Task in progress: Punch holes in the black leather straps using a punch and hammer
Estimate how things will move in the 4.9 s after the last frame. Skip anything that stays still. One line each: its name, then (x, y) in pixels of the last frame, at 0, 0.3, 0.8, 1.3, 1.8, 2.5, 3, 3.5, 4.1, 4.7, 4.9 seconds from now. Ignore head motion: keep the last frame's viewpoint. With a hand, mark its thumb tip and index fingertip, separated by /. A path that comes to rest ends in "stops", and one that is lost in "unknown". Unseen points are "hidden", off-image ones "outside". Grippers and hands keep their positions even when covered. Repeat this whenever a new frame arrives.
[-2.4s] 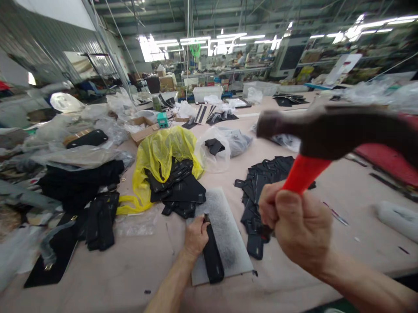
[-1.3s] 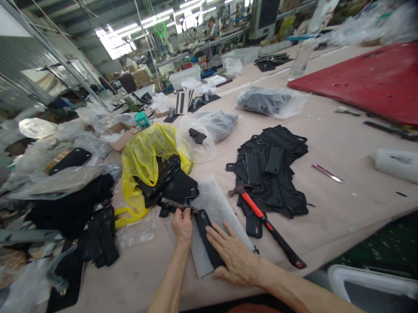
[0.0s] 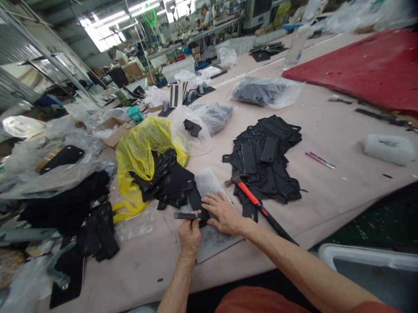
claw hammer with red and black handle: (260, 207) (257, 206) (260, 209) (258, 179) (244, 215) (260, 205) stops
metal hole punch: (189, 216) (198, 216) (201, 215) (202, 212) (204, 216) (197, 214) (173, 211) (171, 221) (178, 217) stops
black leather strap: (197, 204) (197, 205) (197, 205) (197, 205) (197, 205) (196, 204) (198, 208) (198, 200) (247, 151) hidden hidden
left hand: (197, 218)/(199, 213) (201, 219)/(204, 213) (201, 219)/(204, 215) (201, 220)/(204, 220) (200, 219)/(204, 219) (200, 219)/(204, 214) (184, 212)/(186, 210) (181, 219)/(184, 218) (183, 218)/(187, 216) stops
right hand: (210, 222)/(200, 207) (233, 206)/(230, 195) (249, 195)/(251, 204) (239, 209)/(247, 218) (233, 219)/(245, 225) (212, 220)/(205, 209) (209, 222)/(204, 209) (205, 211)/(205, 202) (229, 167)/(231, 163) (180, 186)/(178, 185) (189, 182)/(187, 185)

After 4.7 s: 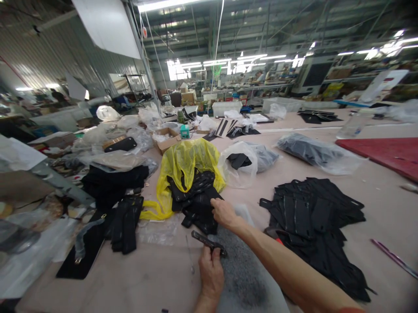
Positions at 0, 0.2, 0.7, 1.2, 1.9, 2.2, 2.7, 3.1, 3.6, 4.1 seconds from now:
metal hole punch: (208, 243) (208, 242) (207, 242) (193, 242) (205, 218) (209, 209) (202, 218) (206, 219) (219, 230) (219, 233)
black leather strap: (209, 202) (215, 201) (245, 256) (223, 275) (222, 268) (222, 266) (236, 259) (234, 263) (232, 274) (232, 274)
black leather strap: hidden hidden (226, 229) (218, 227) (218, 226) (217, 238) (214, 227) stops
left hand: (215, 247)/(218, 246) (215, 247)/(217, 246) (216, 247)/(216, 249) (204, 242)/(204, 244) unknown
right hand: (216, 210)/(214, 208) (231, 211)/(228, 213) (249, 244)/(240, 243) (231, 253)/(227, 247) (235, 287)/(225, 276) (241, 300)/(231, 289) (235, 290)/(235, 258) (234, 292)/(234, 257) (226, 296)/(231, 257) outside/(234, 260)

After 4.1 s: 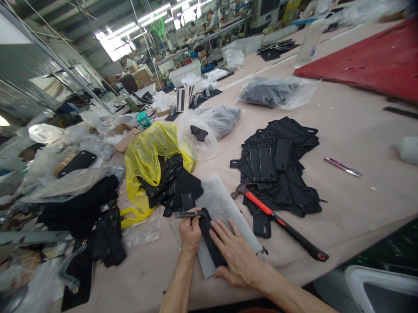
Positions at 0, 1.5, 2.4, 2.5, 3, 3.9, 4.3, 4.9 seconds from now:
claw hammer with red and black handle: (273, 215) (275, 219) (242, 216) (246, 196) (239, 212) (249, 209) stops
metal hole punch: (191, 214) (197, 210) (199, 212) (200, 210) (200, 209) (195, 209) (177, 202) (190, 235)
left hand: (196, 215)/(200, 210) (200, 214)/(203, 210) (199, 216)/(202, 214) (199, 216)/(202, 215) (199, 216)/(202, 214) (199, 214)/(203, 210) (187, 205)/(190, 203) (199, 236)/(203, 231)
right hand: (216, 273)/(208, 232) (253, 221)/(252, 211) (220, 225)/(235, 230) (222, 218)/(235, 225) (222, 215)/(237, 223) (230, 225)/(224, 210) (214, 272)/(206, 235) (213, 256)/(204, 219)

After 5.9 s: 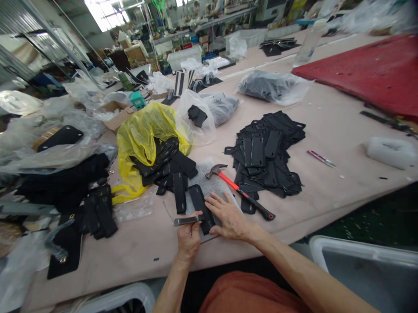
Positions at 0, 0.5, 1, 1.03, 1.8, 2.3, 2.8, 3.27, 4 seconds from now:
claw hammer with red and black handle: (238, 190) (238, 190) (238, 190) (238, 190) (259, 183) (250, 228) (271, 196) (266, 202) (263, 200)
metal hole punch: (189, 220) (190, 224) (200, 221) (201, 221) (204, 216) (205, 220) (204, 217) (201, 218) (180, 218)
left hand: (198, 220)/(201, 214) (200, 224)/(203, 217) (203, 222)/(208, 216) (204, 222)/(209, 216) (204, 224)/(208, 221) (204, 225)/(208, 226) (204, 224)/(208, 223) (203, 223)/(207, 217) (191, 219)/(195, 216)
right hand: (211, 231)/(204, 204) (211, 228)/(205, 203) (219, 215)/(215, 199) (221, 209)/(219, 195) (247, 199)/(252, 207) (263, 242)/(273, 251) (262, 212)/(274, 219) (244, 204)/(238, 194) (217, 216)/(207, 205)

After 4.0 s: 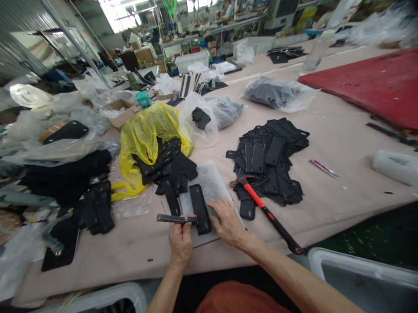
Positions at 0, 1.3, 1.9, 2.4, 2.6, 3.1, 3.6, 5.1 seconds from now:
metal hole punch: (177, 219) (182, 233) (186, 233) (170, 213) (172, 195) (185, 188) (187, 186) (196, 185)
black leather strap: (171, 199) (171, 199) (176, 206) (203, 212) stops
left hand: (189, 221)/(193, 218) (186, 234)/(193, 228) (191, 235)/(197, 227) (179, 214)/(183, 210) (181, 197)/(184, 195) (191, 189)/(194, 187) (193, 187)/(196, 186) (197, 188)/(199, 186)
right hand: (214, 219)/(206, 208) (201, 181)/(204, 176) (170, 191)/(172, 190) (199, 200)/(199, 187) (197, 199)/(198, 184) (204, 210)/(202, 194) (200, 212)/(203, 193) (255, 202)/(255, 199)

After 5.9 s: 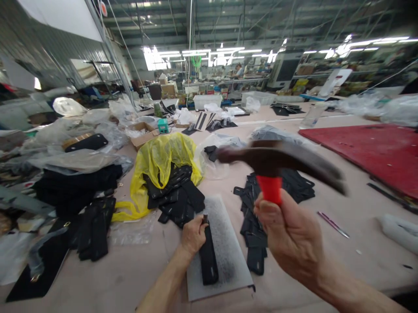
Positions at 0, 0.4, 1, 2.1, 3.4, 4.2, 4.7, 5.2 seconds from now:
claw hammer with red and black handle: (273, 200) (246, 222) (272, 244) (272, 244) (277, 246) (263, 267) (260, 248) (259, 234)
metal hole punch: (205, 219) (206, 220) (204, 221) (193, 246) (205, 247) (206, 248) hidden hidden
black leather strap: (208, 255) (208, 255) (208, 255) (205, 235) (202, 239) stops
left hand: (203, 225)/(206, 225) (203, 225)/(206, 225) (204, 225)/(207, 225) (201, 251)/(205, 246) (203, 255)/(208, 254) (204, 257)/(208, 259) unknown
right hand: (248, 211)/(249, 223) (245, 214)/(251, 228) (232, 258)/(229, 234) (215, 261)/(211, 241) (272, 258)/(272, 270) (298, 292)/(285, 283) unknown

